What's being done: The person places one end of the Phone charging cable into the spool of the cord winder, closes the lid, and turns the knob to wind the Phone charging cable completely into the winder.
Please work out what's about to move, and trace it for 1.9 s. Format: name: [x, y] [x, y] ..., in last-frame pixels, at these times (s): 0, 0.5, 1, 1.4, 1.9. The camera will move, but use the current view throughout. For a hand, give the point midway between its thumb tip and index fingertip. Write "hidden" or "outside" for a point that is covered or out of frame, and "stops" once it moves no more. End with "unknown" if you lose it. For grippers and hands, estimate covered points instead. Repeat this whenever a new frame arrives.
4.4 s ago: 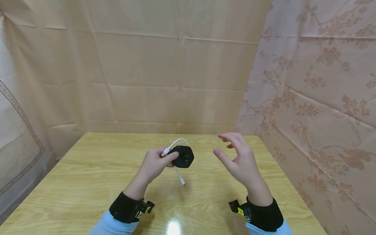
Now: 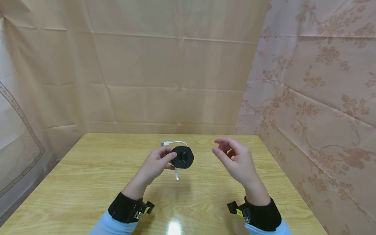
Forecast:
left hand: [178, 154] [179, 157] [179, 158] [182, 160] [184, 159]
right hand: [216, 147] [205, 153] [195, 161] [187, 165] [190, 162]

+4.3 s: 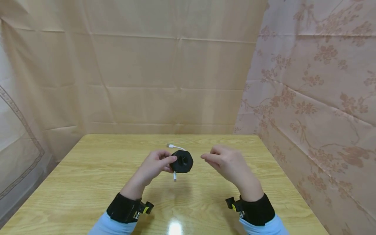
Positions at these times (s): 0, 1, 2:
left hand: [177, 160] [183, 164] [180, 161]
right hand: [204, 160] [190, 167] [187, 159]

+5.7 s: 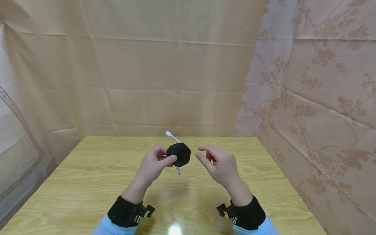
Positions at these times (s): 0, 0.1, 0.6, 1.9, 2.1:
black cord winder: [179, 155] [179, 155] [182, 161] [187, 163] [187, 161]
white phone charging cable: [175, 138] [175, 139] [179, 143] [185, 145] [184, 143]
left hand: [174, 157] [174, 158] [177, 162] [183, 166] [183, 164]
right hand: [197, 153] [200, 153] [201, 160] [190, 166] [191, 163]

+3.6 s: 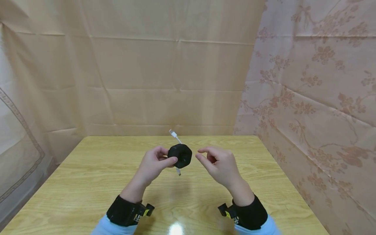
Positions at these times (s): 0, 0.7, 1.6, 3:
white phone charging cable: [177, 138] [181, 142] [183, 144] [187, 142]
left hand: [175, 158] [177, 160] [178, 163] [183, 162]
right hand: [198, 155] [207, 149] [190, 164] [192, 160]

